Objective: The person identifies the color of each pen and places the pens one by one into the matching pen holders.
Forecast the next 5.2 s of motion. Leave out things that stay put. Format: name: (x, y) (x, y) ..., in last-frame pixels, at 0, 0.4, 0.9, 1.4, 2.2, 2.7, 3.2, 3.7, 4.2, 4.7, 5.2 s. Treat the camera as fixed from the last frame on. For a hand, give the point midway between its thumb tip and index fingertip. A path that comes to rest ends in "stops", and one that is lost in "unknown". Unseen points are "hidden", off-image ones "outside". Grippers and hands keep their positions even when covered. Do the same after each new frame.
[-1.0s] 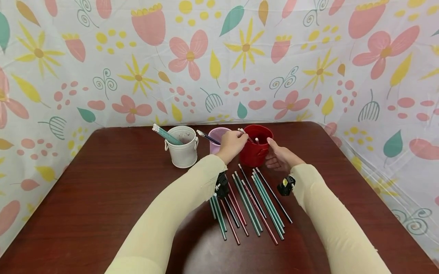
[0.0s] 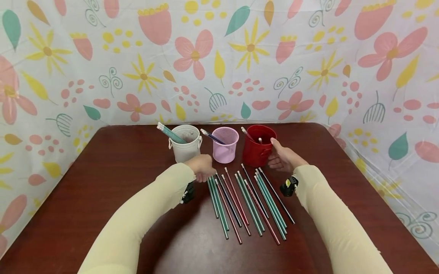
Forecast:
teal pencil with white eraser: (213, 198) (213, 198) (211, 200) (199, 194) (191, 171) (163, 140) (143, 121) (152, 121) (165, 131) (169, 134) (167, 135)
left hand: (219, 174) (212, 180) (214, 183) (213, 183) (205, 164) (170, 133) (146, 114) (157, 117) (173, 129) (178, 133) (175, 135)

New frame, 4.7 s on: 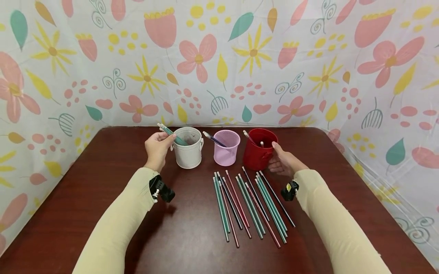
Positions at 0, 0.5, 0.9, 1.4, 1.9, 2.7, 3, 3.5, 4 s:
teal pencil with white eraser: (220, 210) (220, 210) (220, 210) (220, 210) (220, 210) (220, 210) (222, 211) (217, 207) (217, 195)
left hand: (180, 135) (177, 137) (180, 139) (181, 141) (189, 152) (221, 192) (222, 193) (227, 189) (231, 183)

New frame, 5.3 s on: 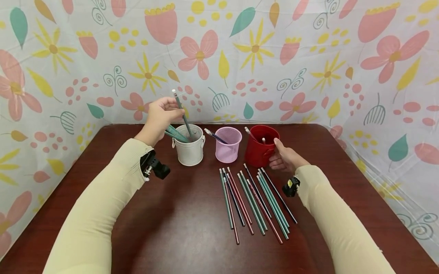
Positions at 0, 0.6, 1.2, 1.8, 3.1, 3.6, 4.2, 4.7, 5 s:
teal pencil with white eraser: (183, 114) (179, 128) (178, 131) (177, 131) hidden hidden hidden hidden hidden
left hand: (191, 108) (187, 127) (186, 134) (180, 132) (204, 161) (223, 190) (231, 191) stops

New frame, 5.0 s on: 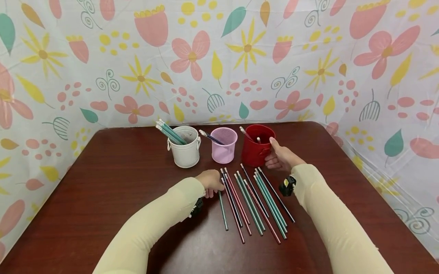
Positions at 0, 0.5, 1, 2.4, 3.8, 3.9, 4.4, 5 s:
teal pencil with white eraser: (222, 202) (222, 178) (222, 168) (154, 103) (172, 128) (171, 128) (172, 134) hidden
left hand: (226, 190) (230, 176) (229, 169) (166, 107) (183, 134) (182, 134) (176, 136) (177, 142)

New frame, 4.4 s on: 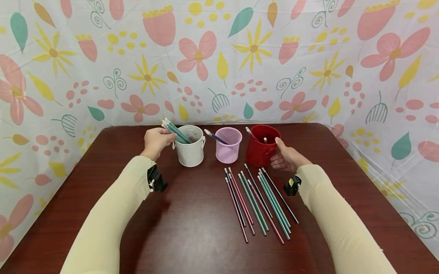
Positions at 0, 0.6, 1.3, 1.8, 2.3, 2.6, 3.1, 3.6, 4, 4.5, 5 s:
red pencil with white eraser: (237, 210) (237, 210) (237, 210) (237, 210) (238, 210) (235, 213) (217, 213) (230, 184) (231, 141) (254, 116) (263, 122)
left hand: (181, 135) (182, 141) (221, 183) (235, 196) (235, 195) (233, 196) (231, 195) (239, 176) (240, 142) (259, 114) (270, 119)

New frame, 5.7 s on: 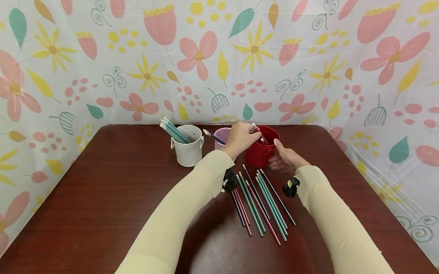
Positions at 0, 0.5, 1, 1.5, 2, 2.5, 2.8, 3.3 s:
dark blue pencil with white eraser: (236, 202) (236, 202) (236, 202) (236, 202) (236, 202) (225, 205) (216, 203) hidden
left hand: (267, 135) (267, 135) (263, 138) (240, 176) (235, 187) (232, 193) (229, 194) unknown

